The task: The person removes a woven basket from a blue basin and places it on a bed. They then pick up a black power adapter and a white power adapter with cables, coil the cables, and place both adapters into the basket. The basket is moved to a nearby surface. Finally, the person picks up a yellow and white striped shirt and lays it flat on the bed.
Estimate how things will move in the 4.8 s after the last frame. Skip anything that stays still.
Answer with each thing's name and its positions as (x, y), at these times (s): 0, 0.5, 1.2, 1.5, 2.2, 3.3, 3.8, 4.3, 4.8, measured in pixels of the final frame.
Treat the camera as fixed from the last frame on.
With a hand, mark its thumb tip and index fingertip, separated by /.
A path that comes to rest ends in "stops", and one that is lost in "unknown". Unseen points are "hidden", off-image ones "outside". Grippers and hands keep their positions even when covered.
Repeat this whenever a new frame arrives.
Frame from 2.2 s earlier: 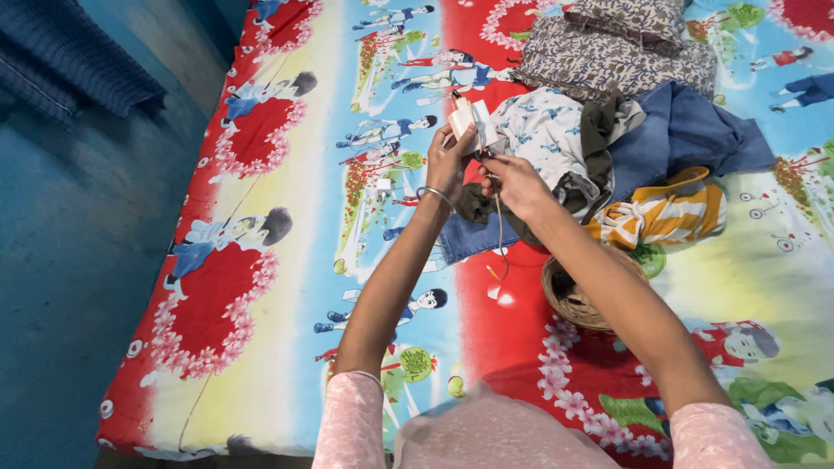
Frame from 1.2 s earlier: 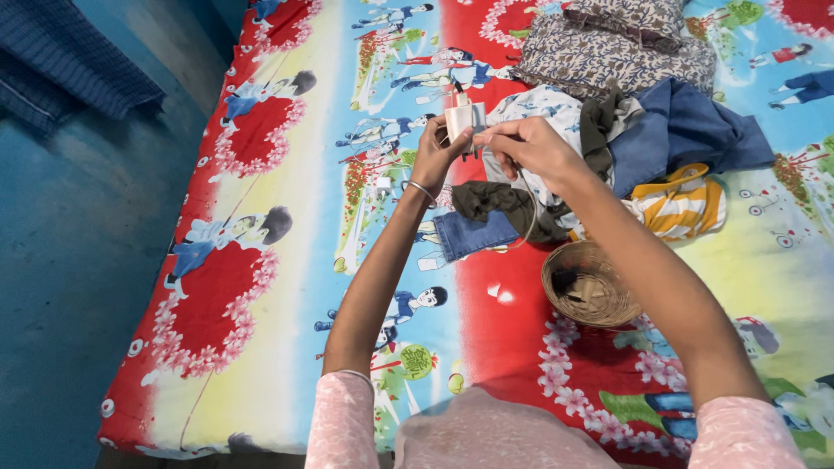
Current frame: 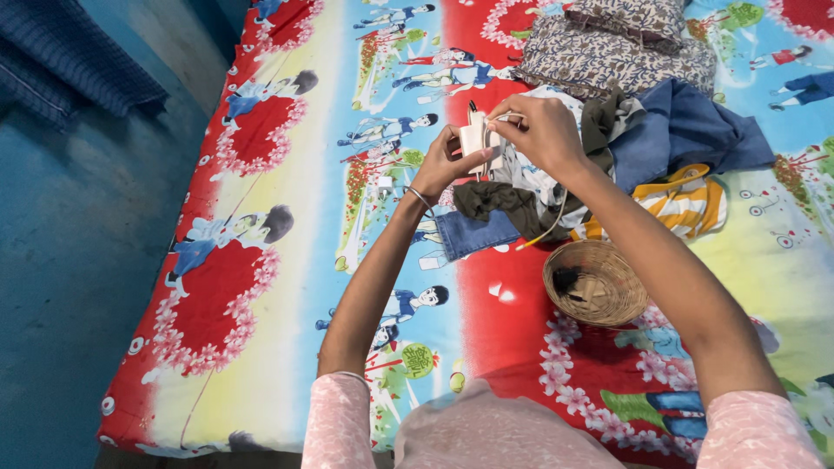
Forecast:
white power adapter with yellow-tipped cable: (480, 142) (488, 153) (477, 131) (462, 130) (451, 129) (456, 128) (463, 134) (475, 140) (487, 153)
left hand: (486, 155)/(473, 140) (492, 165)/(483, 142) (476, 137)/(462, 117) (460, 134)/(447, 125) (453, 136)/(439, 119) (469, 136)/(445, 115) (471, 147)/(458, 117) (485, 159)/(474, 123) (492, 164)/(482, 129)
right hand: (489, 125)/(492, 115) (500, 123)/(498, 116) (501, 143)/(494, 135) (487, 163)/(480, 161) (497, 169)/(488, 172) (484, 166)/(483, 170) (490, 149)/(489, 141) (492, 145)/(491, 137) (496, 132)/(505, 112)

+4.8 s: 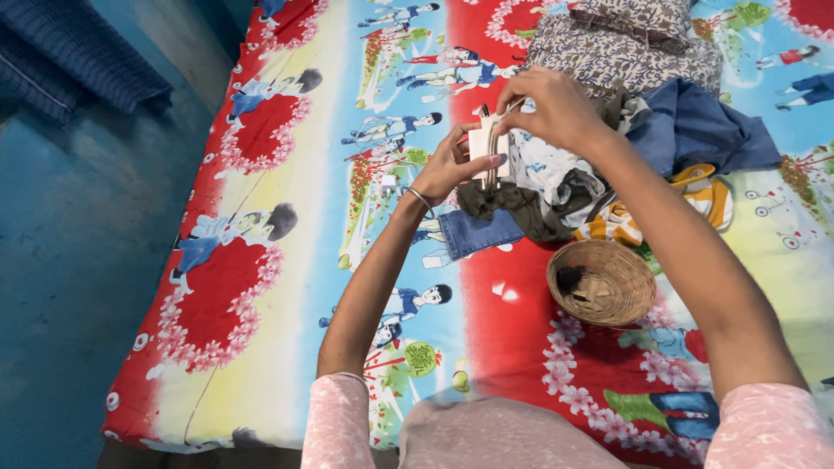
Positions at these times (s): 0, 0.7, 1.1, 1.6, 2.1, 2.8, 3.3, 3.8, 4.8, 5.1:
white power adapter with yellow-tipped cable: (489, 151) (480, 130) (466, 132) (457, 135) (462, 135) (485, 151) (538, 177) (572, 230) (573, 259) (567, 289)
left hand: (493, 162)/(483, 128) (479, 135)/(481, 120) (466, 130)/(466, 125) (461, 131)/(460, 127) (470, 131)/(471, 130) (499, 162)/(487, 144) (545, 181)/(542, 180) (558, 220)/(559, 225) (537, 232)/(531, 230) (538, 233)/(533, 233)
right hand: (498, 130)/(506, 110) (500, 127)/(494, 118) (486, 162)/(483, 160) (493, 168)/(487, 162) (490, 160)/(486, 149) (497, 190)/(500, 126) (543, 212)/(549, 157) (569, 244)/(588, 212) (565, 269)/(588, 235) (568, 301)/(577, 260)

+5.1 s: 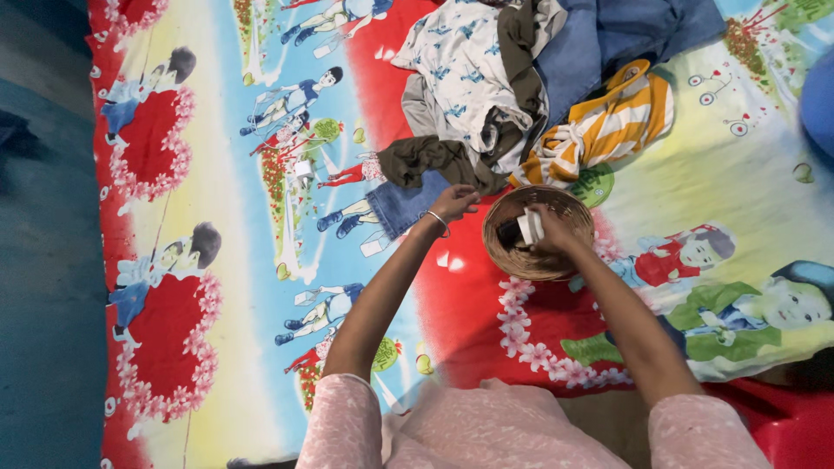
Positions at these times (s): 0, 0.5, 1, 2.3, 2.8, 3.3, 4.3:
white power adapter with yellow-tipped cable: (530, 228) (535, 236) (534, 205) stops
white power adapter with white cable: (302, 168) (302, 168) (302, 168) (302, 168) (302, 168) (302, 168) (363, 143)
left hand: (479, 193)/(475, 189) (477, 194)/(475, 190) (446, 165)/(444, 156) (328, 177)/(324, 178) (325, 186)/(311, 180) (323, 183)/(303, 176) (357, 143)/(362, 142)
right hand: (529, 252)/(529, 204) (553, 264)/(535, 214) (481, 171)/(482, 141) (371, 173)/(364, 144) (369, 180)/(363, 159) (368, 177)/(363, 162) (362, 153)/(363, 144)

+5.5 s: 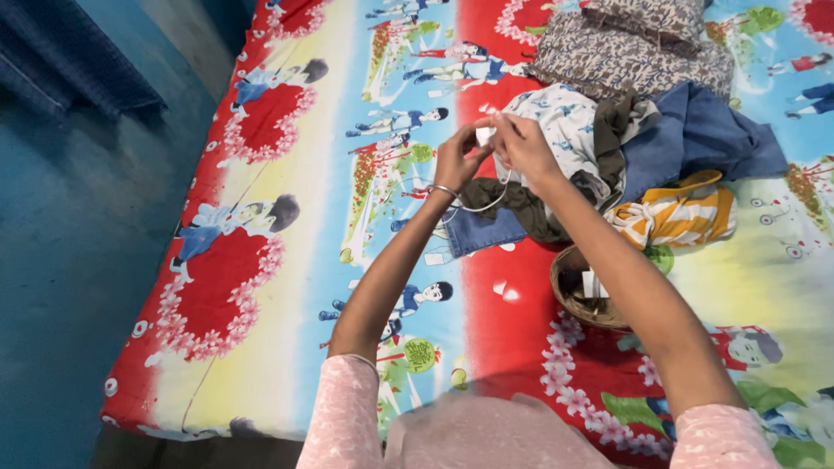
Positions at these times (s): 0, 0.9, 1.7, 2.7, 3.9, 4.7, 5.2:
white power adapter with white cable: (486, 135) (472, 106) (472, 102) (476, 107) (489, 137) (471, 98) (457, 73)
left hand: (490, 148)/(481, 131) (470, 111)/(469, 129) (462, 104)/(466, 124) (462, 108)/(476, 125) (487, 141)/(479, 150) (472, 102)/(467, 117) (455, 70)/(461, 89)
right hand: (498, 115)/(477, 128) (484, 117)/(485, 114) (485, 122)/(488, 121) (477, 143)/(480, 146) (505, 106)/(513, 92) (491, 79)/(486, 78) (479, 81)/(467, 70)

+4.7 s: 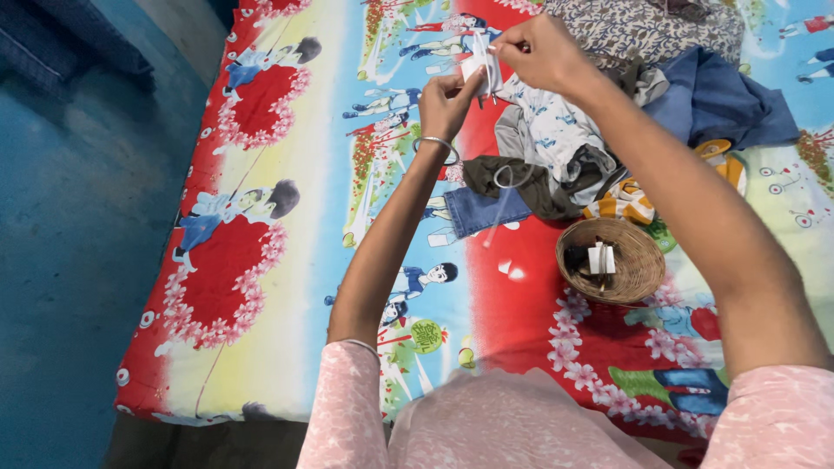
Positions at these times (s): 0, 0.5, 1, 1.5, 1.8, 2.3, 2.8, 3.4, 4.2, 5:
white power adapter with white cable: (481, 70) (466, 44) (456, 34) (459, 32) (475, 43) (503, 80) (498, 75) (487, 54) (485, 48) (482, 42)
left hand: (481, 75)/(476, 92) (464, 40)/(470, 61) (443, 33)/(457, 48) (438, 29)/(458, 41) (454, 38)/(471, 60) (497, 76)/(493, 96) (499, 71)/(494, 87) (488, 50)/(484, 68) (480, 50)/(486, 67) (474, 46)/(486, 62)
right hand: (502, 49)/(497, 48) (489, 52)/(476, 39) (488, 71)/(477, 44) (487, 78)/(484, 76) (492, 80)/(489, 68) (528, 54)/(522, 47) (516, 50)/(521, 40) (509, 36)/(502, 30) (526, 15)/(522, 15) (498, 28)/(492, 16)

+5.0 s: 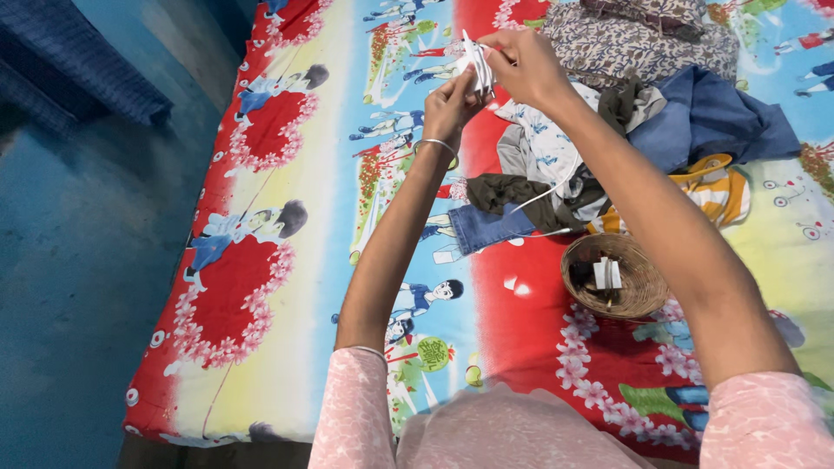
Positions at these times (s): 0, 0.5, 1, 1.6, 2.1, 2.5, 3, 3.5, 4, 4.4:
white power adapter with white cable: (474, 65) (460, 56) (467, 58) (483, 65) (502, 94) (495, 95) (485, 73) (466, 69) (469, 71) (476, 70)
left hand: (467, 69)/(479, 84) (447, 59)/(465, 71) (454, 61)/(469, 75) (462, 67)/(477, 91) (485, 92)/(499, 110) (481, 93)/(495, 105) (482, 73)/(490, 85) (459, 69)/(476, 79) (453, 68)/(478, 74) (457, 76)/(483, 85)
right hand: (489, 52)/(483, 42) (484, 97)/(476, 53) (482, 104)/(487, 107) (489, 99)/(490, 106) (526, 98)/(521, 87) (524, 75)/(524, 62) (504, 59)/(491, 54) (490, 96)/(481, 53) (483, 103)/(487, 78) (481, 101)/(490, 78)

